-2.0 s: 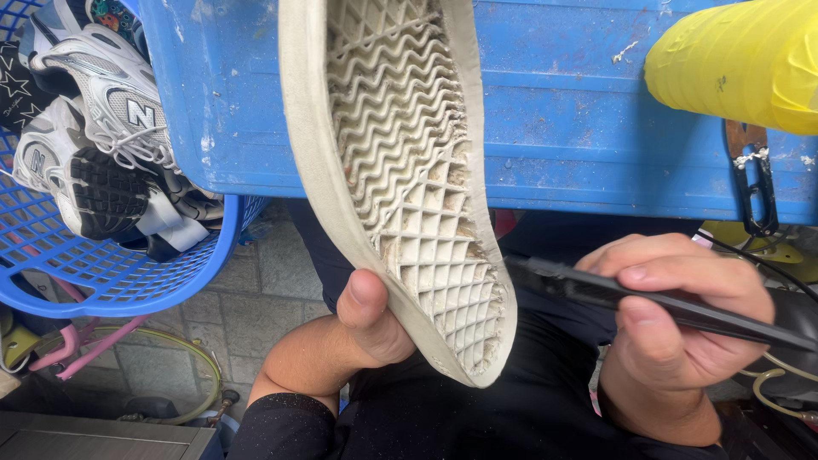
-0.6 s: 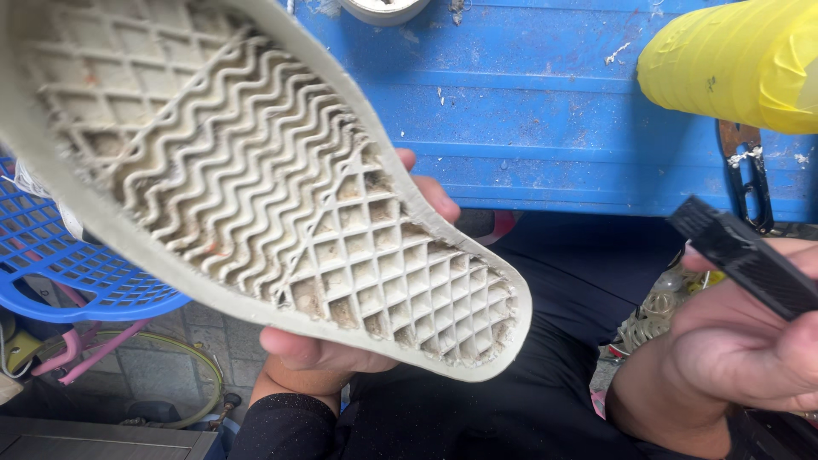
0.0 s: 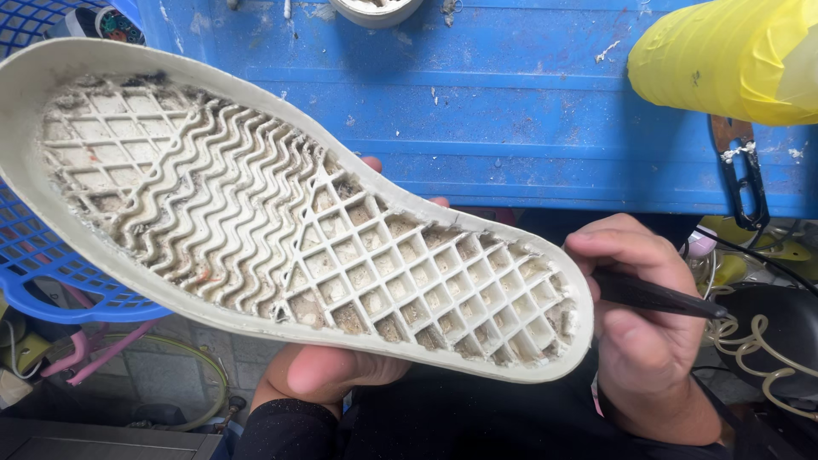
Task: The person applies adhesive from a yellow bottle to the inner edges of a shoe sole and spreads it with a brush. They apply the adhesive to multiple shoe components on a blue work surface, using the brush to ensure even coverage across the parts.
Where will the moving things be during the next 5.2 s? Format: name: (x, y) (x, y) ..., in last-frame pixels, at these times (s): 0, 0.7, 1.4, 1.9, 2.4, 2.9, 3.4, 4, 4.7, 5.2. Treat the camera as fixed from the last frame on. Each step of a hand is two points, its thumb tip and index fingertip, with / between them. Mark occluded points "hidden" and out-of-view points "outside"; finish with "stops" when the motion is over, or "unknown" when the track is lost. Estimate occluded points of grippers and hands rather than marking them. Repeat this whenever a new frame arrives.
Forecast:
white rubber shoe sole: (313, 236) (332, 217) (328, 217) (334, 218) (317, 222) (354, 278) (364, 337) (397, 334) (349, 326) (294, 311)
black brush: (645, 294) (679, 276) (687, 256) (687, 257) (698, 252) (653, 289) (636, 361) (628, 364) (649, 317) (608, 263)
left hand: (317, 251)/(401, 155) (361, 349)/(432, 214) (363, 382)/(424, 216) (369, 399)/(417, 215) (377, 416)/(412, 212) (390, 411)/(408, 192) (421, 401)/(366, 255) (459, 397)/(378, 280) (406, 423)/(405, 248) (275, 163)/(419, 195)
right hand: (621, 302)/(595, 241) (741, 290)/(680, 256) (767, 272)/(703, 243) (769, 258)/(695, 244) (738, 240)/(689, 234) (601, 368)/(603, 208) (549, 281)/(580, 278) (534, 291)/(566, 274) (550, 314)/(656, 221) (595, 314)/(565, 185)

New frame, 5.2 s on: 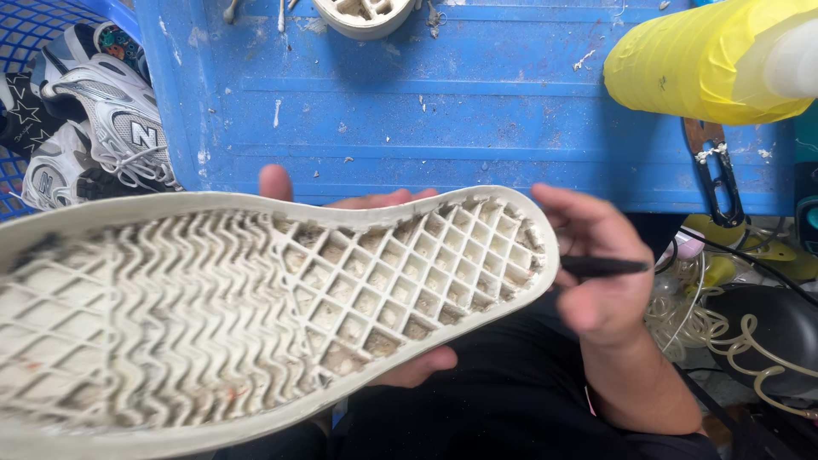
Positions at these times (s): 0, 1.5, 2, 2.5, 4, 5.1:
white rubber shoe sole: (288, 313) (299, 212) (276, 253) (269, 332) (304, 341) (265, 263)
black brush: (594, 266) hidden hidden hidden (627, 234) (635, 230)
yellow adhesive bottle: (716, 60) (658, 241) (657, 248) (674, 263) (674, 126) (699, 72)
left hand: (271, 173)/(407, 201) (414, 360)/(381, 187) (372, 378)/(333, 233) (350, 371)/(278, 269) (425, 328)/(254, 226) (422, 373)/(380, 209)
right hand: (581, 315)/(553, 191) (651, 291)/(696, 219) (652, 299)/(688, 241) (673, 308)/(711, 253) (751, 124)/(630, 113) (691, 237)/(670, 202)

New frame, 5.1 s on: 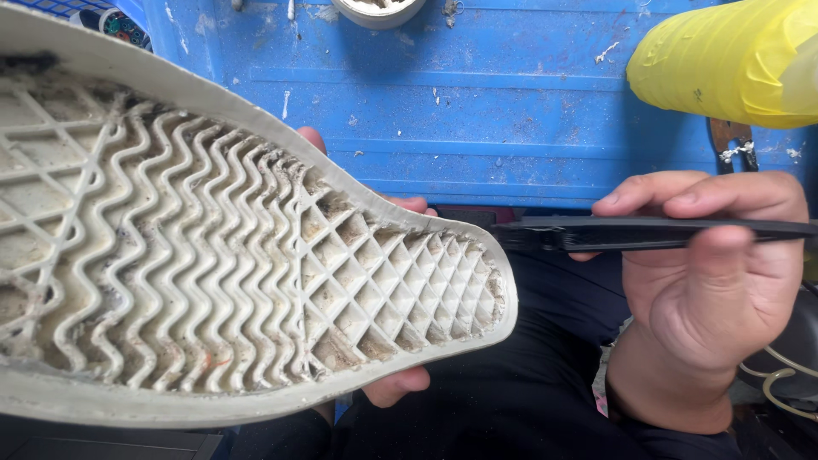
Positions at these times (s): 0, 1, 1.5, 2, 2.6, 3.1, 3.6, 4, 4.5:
white rubber shoe sole: (268, 262) (278, 255) (282, 282) (290, 300) (294, 332) (402, 377) (438, 362) (441, 357) (447, 341)
black brush: (652, 233) (638, 264) (649, 262) (664, 247) (665, 257) (667, 261) (676, 256) (684, 266) (692, 247)
left hand: (429, 376)/(387, 207) (440, 379)/(403, 219) (398, 397)/(338, 221) (400, 389)/(288, 271) (390, 385)/(267, 327) (388, 381)/(268, 361) (464, 381)/(323, 424) (457, 387)/(341, 418) (478, 358)/(392, 407)
right hand: (711, 241)/(689, 204) (586, 252)/(602, 240) (601, 255)/(613, 244) (615, 232)/(624, 231) (626, 249)/(635, 244) (660, 252)/(643, 245) (666, 247)/(644, 237) (668, 252)/(664, 245) (683, 233)/(659, 238)

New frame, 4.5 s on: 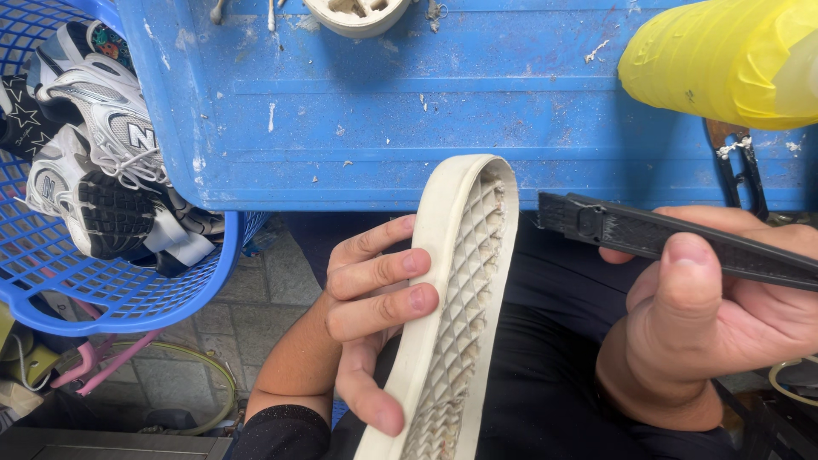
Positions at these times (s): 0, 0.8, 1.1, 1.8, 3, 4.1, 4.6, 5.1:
white rubber shoe sole: (441, 345) (452, 326) (451, 326) (450, 327) (478, 286) (435, 253) (434, 254) (442, 259)
black brush: (690, 243) (656, 260) (706, 237) (706, 211) (618, 250) (637, 178) hidden hidden
yellow adhesive bottle: (726, 63) (726, 63) (726, 63) (726, 63) (726, 63) (744, 38) (717, 176) (701, 175)
left hand: (475, 360)/(384, 417) (479, 362)/(422, 425) (482, 354)/(418, 419) (486, 343)/(422, 421) (413, 271)/(497, 237) (395, 291)/(403, 161) (409, 311)/(411, 173) (411, 319)/(421, 184)
right hand: (681, 230)/(657, 234) (617, 238)/(618, 244) (682, 235)/(677, 227) (685, 219)/(701, 216) (560, 276)/(537, 177) (784, 77)/(633, 68) (754, 240)/(757, 141) (713, 225)/(738, 143)

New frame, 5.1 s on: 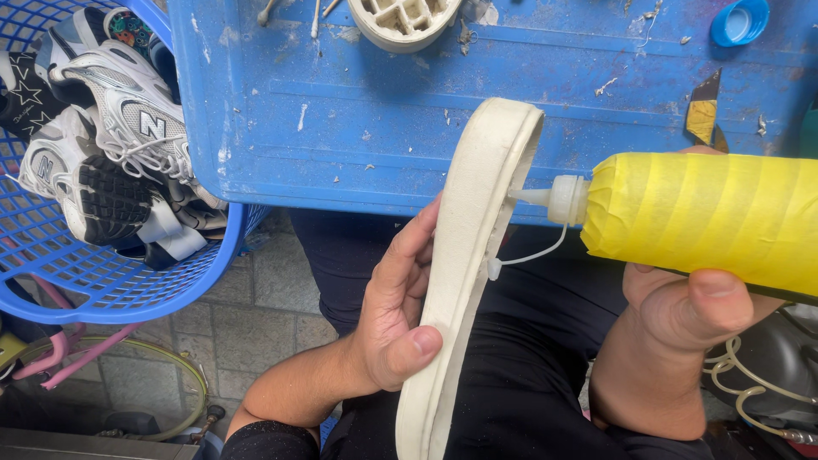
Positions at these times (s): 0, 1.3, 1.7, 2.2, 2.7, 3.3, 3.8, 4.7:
white rubber shoe sole: (460, 275) (456, 267) (457, 263) (459, 259) (461, 256) (461, 253) (448, 260) (439, 266)
black brush: hidden hidden hidden hidden hidden hidden (596, 301) (642, 246)
yellow adhesive bottle: (703, 217) (681, 240) (673, 254) (670, 266) (661, 276) (651, 278) (672, 193) (709, 117)
left hand: (431, 331)/(443, 203) (426, 327)/(434, 200) (427, 328)/(432, 199) (428, 323)/(432, 192) (434, 324)/(432, 191) (431, 313)/(428, 183) (419, 292)/(430, 165) (406, 293)/(419, 177)
right hand: (708, 262)/(733, 191) (673, 280)/(713, 212) (661, 289)/(691, 225) (653, 304)/(682, 235) (645, 313)/(670, 252) (635, 318)/(650, 248) (700, 185)/(601, 188) (729, 177)/(650, 207)

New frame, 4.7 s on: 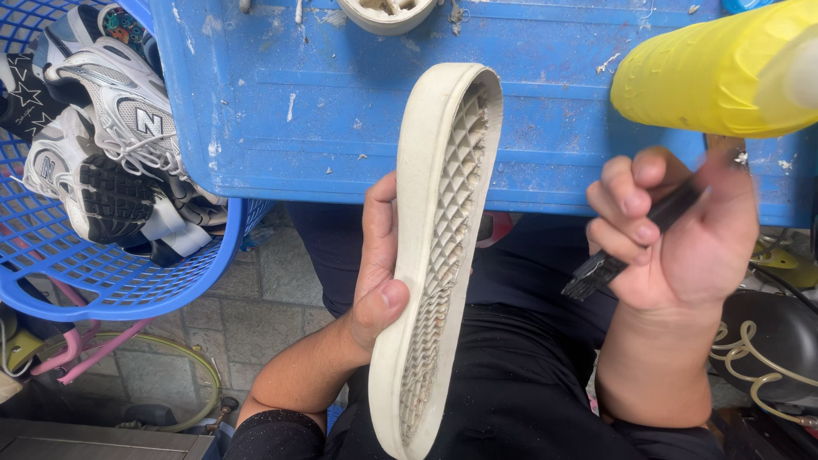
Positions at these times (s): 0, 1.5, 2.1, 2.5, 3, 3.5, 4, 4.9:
white rubber shoe sole: (435, 256) (451, 262) (450, 259) (445, 258) (445, 252) (442, 247) (440, 241) (365, 211)
black brush: (645, 230) (630, 246) (617, 266) (610, 270) (593, 293) (573, 314) (568, 329) (637, 239)
left hand: (400, 284)/(413, 165) (425, 303)/(437, 178) (422, 303)/(435, 179) (419, 302)/(424, 174) (417, 304)/(422, 173) (414, 296)/(415, 170) (413, 299)/(405, 168) (283, 208)/(401, 141)
right hand: (737, 154)/(654, 189) (634, 231)/(635, 219) (618, 252)/(626, 230) (613, 255)/(620, 238) (584, 272)/(593, 256) (554, 296)/(568, 275) (545, 312)/(562, 290) (694, 199)/(681, 186)

